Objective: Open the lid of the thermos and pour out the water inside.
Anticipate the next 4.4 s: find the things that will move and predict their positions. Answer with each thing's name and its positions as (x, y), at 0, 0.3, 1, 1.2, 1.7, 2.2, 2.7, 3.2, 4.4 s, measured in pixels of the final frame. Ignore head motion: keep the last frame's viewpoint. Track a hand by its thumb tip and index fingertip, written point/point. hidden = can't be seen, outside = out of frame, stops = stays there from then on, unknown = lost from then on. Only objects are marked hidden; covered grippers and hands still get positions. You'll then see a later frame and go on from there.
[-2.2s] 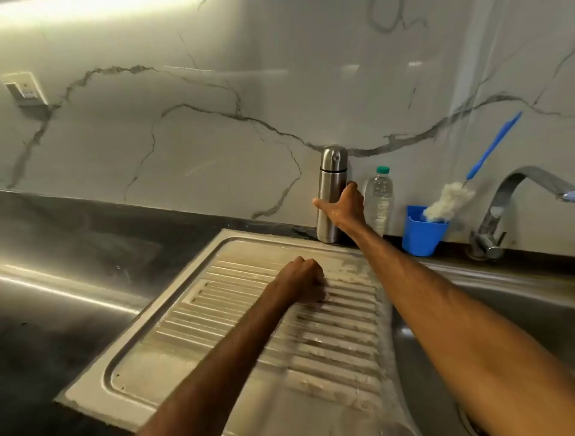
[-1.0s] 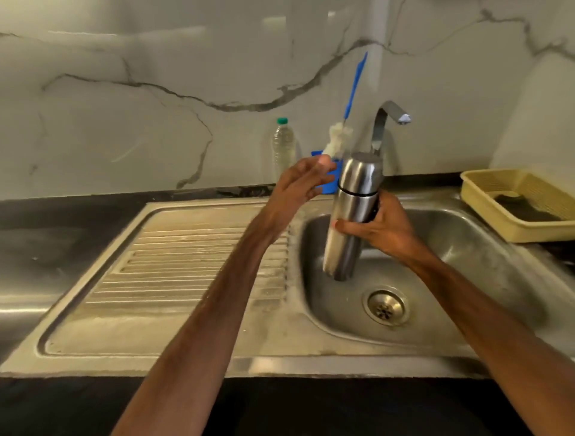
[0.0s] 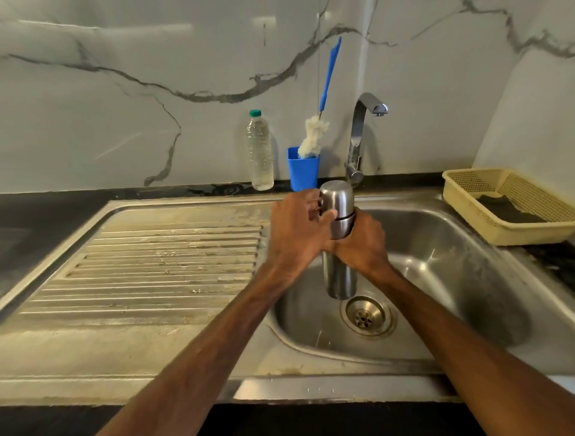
steel thermos body: (340, 257) (330, 263) (330, 264) (328, 266) (327, 269) (320, 266) (305, 275) (309, 277) (312, 273)
steel thermos cup lid: (337, 198) (321, 206) (315, 209) (321, 208) (321, 210) (269, 188) (200, 242) (177, 240) (175, 248)
black thermos stopper: hidden hidden hidden hidden hidden (310, 210) (294, 217) (295, 222) (299, 218)
left hand: (338, 209)/(325, 197) (347, 216)/(299, 183) (347, 218)/(305, 198) (334, 223)/(321, 186) (320, 220)/(313, 190) (281, 190)/(270, 178) (213, 243)/(195, 229) (192, 243)/(167, 229) (307, 237)/(294, 201)
right hand: (314, 242)/(333, 220) (305, 255)/(321, 228) (304, 257)/(319, 228) (304, 255)/(320, 229) (304, 255)/(320, 231) (297, 262)/(311, 240) (283, 271)/(295, 241) (287, 277)/(298, 241) (288, 269)/(301, 245)

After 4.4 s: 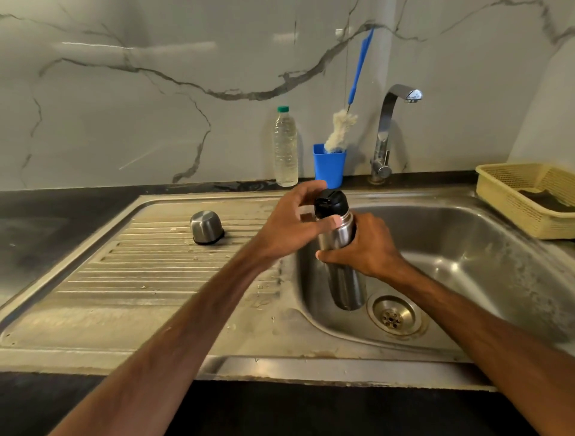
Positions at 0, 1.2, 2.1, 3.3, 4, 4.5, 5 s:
steel thermos body: (341, 262) (340, 269) (342, 266) (336, 262) (335, 265) (338, 261) (349, 226)
black thermos stopper: (331, 203) (323, 209) (323, 210) (296, 184) (243, 226) (245, 222) (242, 226)
left hand: (339, 221)/(324, 188) (338, 217)/(310, 190) (332, 217)/(314, 189) (299, 182)/(288, 173) (251, 226)/(235, 228) (260, 222)/(235, 205) (363, 269)/(344, 224)
right hand: (317, 256)/(331, 233) (314, 263)/(326, 235) (314, 264)/(326, 235) (310, 265)/(323, 237) (309, 271)/(319, 238) (314, 266)/(323, 234) (325, 221)/(347, 191)

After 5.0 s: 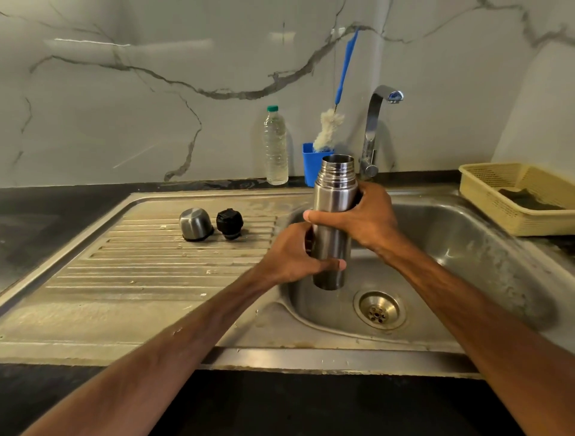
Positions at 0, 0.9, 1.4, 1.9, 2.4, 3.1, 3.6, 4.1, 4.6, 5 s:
steel thermos body: (332, 223) (391, 240) (418, 226) (417, 226) (419, 220) (419, 217) (419, 216) (417, 215) (411, 213) (395, 220)
left hand: (345, 264)/(328, 221) (345, 263)/(342, 238) (324, 255)/(324, 239) (314, 257)/(315, 237) (315, 257)/(315, 237) (315, 262)/(315, 235) (316, 263)/(314, 237) (315, 266)/(314, 239) (316, 261)/(314, 236) (313, 260)/(314, 235)
right hand: (308, 218)/(330, 189) (371, 261)/(380, 218) (399, 250)/(393, 209) (395, 247)/(391, 204) (399, 243)/(392, 203) (397, 238)/(393, 197) (397, 238)/(389, 197) (395, 237)/(384, 195) (390, 238)/(374, 199) (374, 241)/(360, 210)

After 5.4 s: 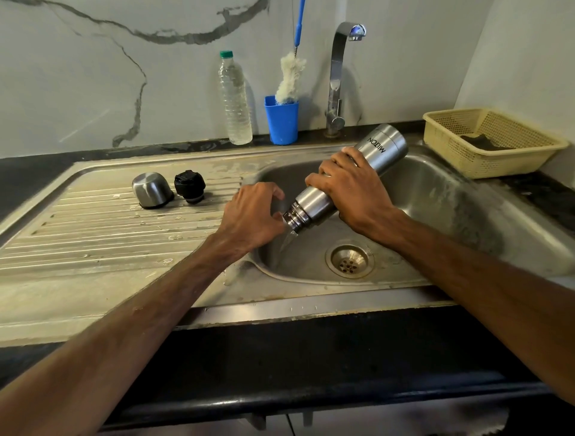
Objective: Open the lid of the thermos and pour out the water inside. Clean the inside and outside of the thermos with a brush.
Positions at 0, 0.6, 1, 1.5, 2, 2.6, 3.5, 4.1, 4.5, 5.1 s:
steel thermos body: (346, 179) (334, 192) (336, 190) (345, 184) (328, 182) (286, 157) (193, 103) (220, 113) (220, 115) (258, 116)
left hand: (280, 216)/(281, 192) (279, 214)/(281, 191) (278, 214)/(281, 193) (277, 212)/(280, 194) (265, 196)/(272, 175) (300, 190)/(277, 147) (223, 120)/(195, 108) (239, 129)/(223, 114) (242, 130)/(223, 116) (281, 128)/(253, 107)
right hand: (329, 205)/(312, 175) (321, 218)/(306, 198) (321, 219)/(307, 195) (329, 208)/(314, 184) (309, 202)/(322, 157) (260, 174)/(284, 126) (241, 169)/(248, 162) (260, 143)/(244, 159) (292, 94)/(293, 100) (297, 14)/(305, 17)

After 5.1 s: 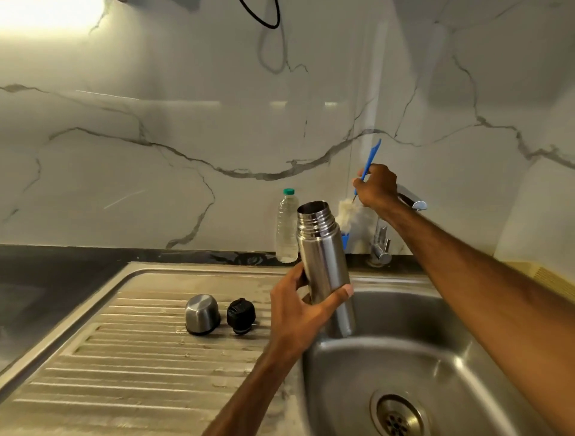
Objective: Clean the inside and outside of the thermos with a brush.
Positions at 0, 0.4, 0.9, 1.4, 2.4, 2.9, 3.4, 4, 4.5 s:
steel thermos body: (326, 270) (328, 276) (328, 278) (332, 280) (325, 280) (314, 285) (305, 282) (312, 294) (319, 303)
blue and white bottle brush: (351, 203) (344, 199) (355, 172) (372, 133) (434, 257) (486, 288) (479, 289) (472, 291) (464, 297)
left hand: (350, 289)/(320, 258) (353, 301)/(320, 260) (352, 304)/(322, 264) (355, 305)/(324, 266) (317, 307)/(318, 258) (310, 303)/(314, 263) (299, 304)/(306, 262) (306, 322)/(312, 276) (318, 331)/(320, 281)
right hand: (357, 174)/(362, 175) (347, 178)/(348, 170) (362, 142)/(366, 138) (388, 92)/(396, 85) (493, 259)/(504, 252) (561, 304)/(570, 297) (551, 300)/(562, 298) (542, 288)/(555, 291) (523, 292)/(532, 294)

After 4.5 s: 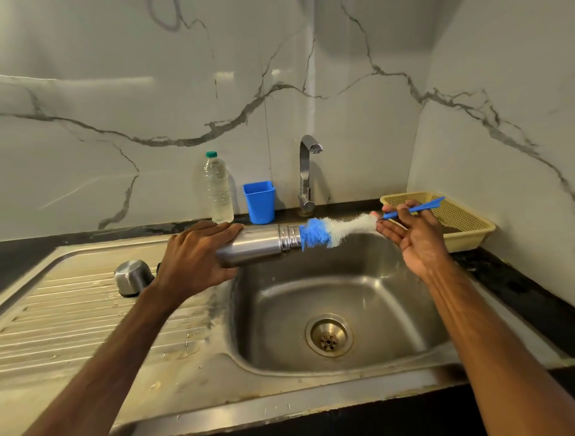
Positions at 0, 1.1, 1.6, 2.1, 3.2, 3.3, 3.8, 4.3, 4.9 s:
steel thermos body: (235, 245) (228, 236) (208, 191) (240, 211) (225, 221) (226, 221) (226, 214) (240, 219) (248, 215)
blue and white bottle brush: (362, 223) (327, 253) (306, 249) (324, 256) (299, 261) (300, 260) (294, 255) (299, 258) (300, 252)
left hand: (236, 269)/(236, 227) (221, 252)/(230, 214) (212, 210)/(142, 175) (243, 197)/(241, 208) (234, 208)/(231, 219) (235, 207)/(232, 218) (232, 200)/(230, 211) (244, 204)/(244, 213) (251, 201)/(251, 209)
right hand: (398, 208)/(402, 208) (315, 269)/(332, 258) (297, 265)/(321, 282) (338, 258)/(337, 280) (311, 265)/(321, 289) (312, 266)/(327, 288) (309, 263)/(322, 290) (316, 263)/(327, 293) (319, 261)/(321, 280)

